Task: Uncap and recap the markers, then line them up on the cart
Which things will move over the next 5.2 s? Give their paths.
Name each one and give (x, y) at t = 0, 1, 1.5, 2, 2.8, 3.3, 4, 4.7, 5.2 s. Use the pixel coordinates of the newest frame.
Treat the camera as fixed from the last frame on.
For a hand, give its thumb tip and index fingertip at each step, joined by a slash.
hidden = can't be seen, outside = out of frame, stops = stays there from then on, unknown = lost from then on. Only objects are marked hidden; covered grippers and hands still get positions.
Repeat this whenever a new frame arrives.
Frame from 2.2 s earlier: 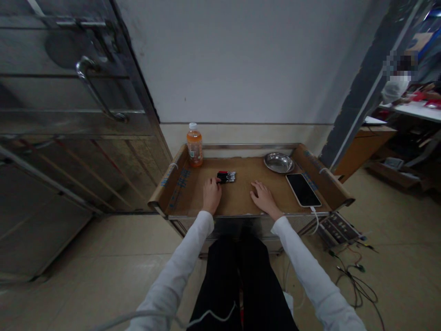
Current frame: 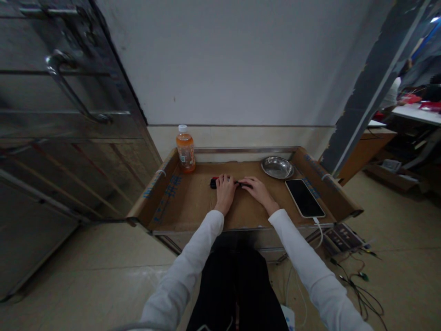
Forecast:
black-capped marker: hidden hidden (221, 187) (223, 190) (242, 184) (238, 182) (242, 185) stops
left hand: (237, 183)/(235, 182) (239, 183)/(240, 184) (212, 189)/(215, 184) (215, 192)/(216, 189) (239, 181)/(240, 177) (228, 178)/(227, 174) (238, 185)/(240, 184) (239, 189)/(240, 188) (240, 187)/(239, 188)
right hand: (242, 186)/(237, 182) (252, 184)/(247, 182) (253, 182)/(249, 180) (249, 187)/(244, 185) (245, 191)/(244, 190) (246, 188)/(244, 188) (247, 187)/(245, 186) (247, 190)/(245, 188) (254, 189)/(249, 190)

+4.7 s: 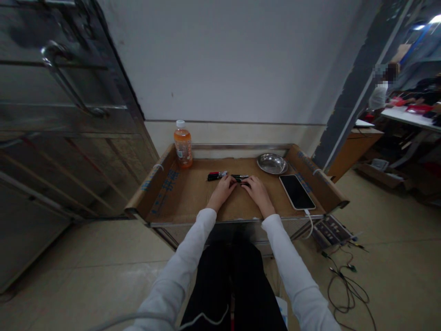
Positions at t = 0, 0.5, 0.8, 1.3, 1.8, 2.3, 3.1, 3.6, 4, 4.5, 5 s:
black-capped marker: (216, 178) (216, 178) (216, 178) (219, 178) (219, 178) (238, 180) (237, 182) (239, 183) stops
left hand: (235, 184)/(236, 183) (236, 182)/(235, 183) (217, 178)/(217, 176) (216, 181)/(213, 178) (218, 180)/(216, 178) (238, 183)/(239, 182) (234, 180)/(232, 174) (229, 177)/(228, 170) (237, 187)/(236, 186) (238, 185)/(240, 183) (236, 185)/(236, 185)

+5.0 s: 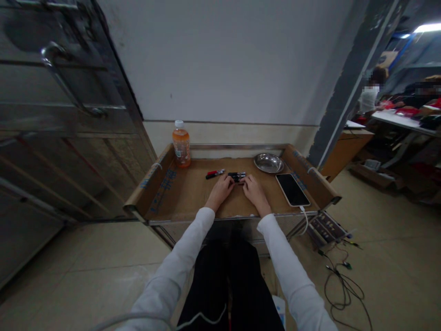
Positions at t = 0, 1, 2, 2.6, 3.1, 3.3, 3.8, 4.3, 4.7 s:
black-capped marker: (215, 176) (215, 176) (235, 180) (234, 180) (239, 183) (239, 182) stops
left hand: (233, 184)/(234, 184) (213, 181)/(211, 176) (235, 182)/(232, 170) (227, 176)/(228, 172) (234, 187)/(236, 185) (233, 187)/(234, 184) (233, 180)/(231, 175) (238, 185)/(239, 178) (236, 185)/(235, 181)

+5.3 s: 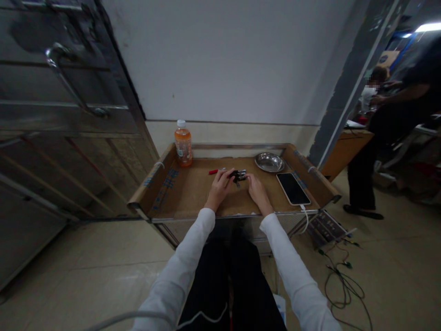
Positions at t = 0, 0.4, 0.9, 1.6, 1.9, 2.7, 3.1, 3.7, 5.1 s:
red-capped marker: (217, 171) (217, 171) (217, 171) (217, 171) (217, 171) (219, 171) (218, 173) (237, 178) (237, 179)
left hand: (233, 178)/(234, 170) (227, 175)/(228, 171) (229, 176)/(229, 174) (230, 183)/(236, 182) (237, 187)/(238, 185) (219, 178)/(218, 170) (216, 179)/(214, 177) (230, 178)/(232, 176) (231, 178)/(232, 176)
right hand: (249, 179)/(244, 176) (244, 182)/(242, 180) (246, 181)/(244, 181) (240, 186)/(238, 185) (246, 188)/(240, 179) (247, 184)/(243, 185) (244, 187)/(238, 188) (244, 182)/(244, 170) (247, 178)/(243, 177)

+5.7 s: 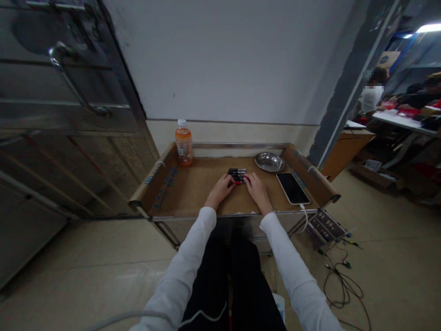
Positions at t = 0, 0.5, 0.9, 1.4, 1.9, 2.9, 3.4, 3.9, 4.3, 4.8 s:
left hand: (234, 184)/(234, 185) (232, 180)/(234, 181) (234, 183)/(236, 183) (227, 178)/(228, 178) (218, 179)/(219, 177) (224, 178)/(227, 175) (235, 181)/(235, 181) (234, 175)/(237, 173) stops

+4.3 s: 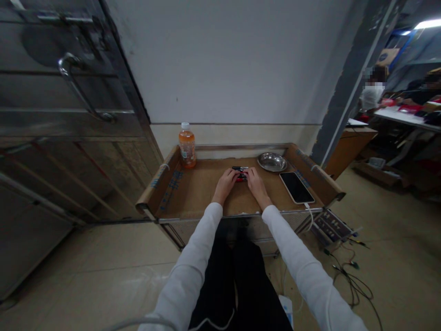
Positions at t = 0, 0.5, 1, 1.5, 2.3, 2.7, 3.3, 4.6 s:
red-capped marker: (241, 180) (241, 180) (240, 181) (239, 176) (223, 175) stops
left hand: (238, 175)/(240, 174) (237, 177)/(239, 170) (242, 184)/(242, 179) (239, 178)/(240, 176) (224, 174)/(226, 175) (234, 178)/(237, 176) (238, 181)/(240, 181) (239, 182)/(243, 177)

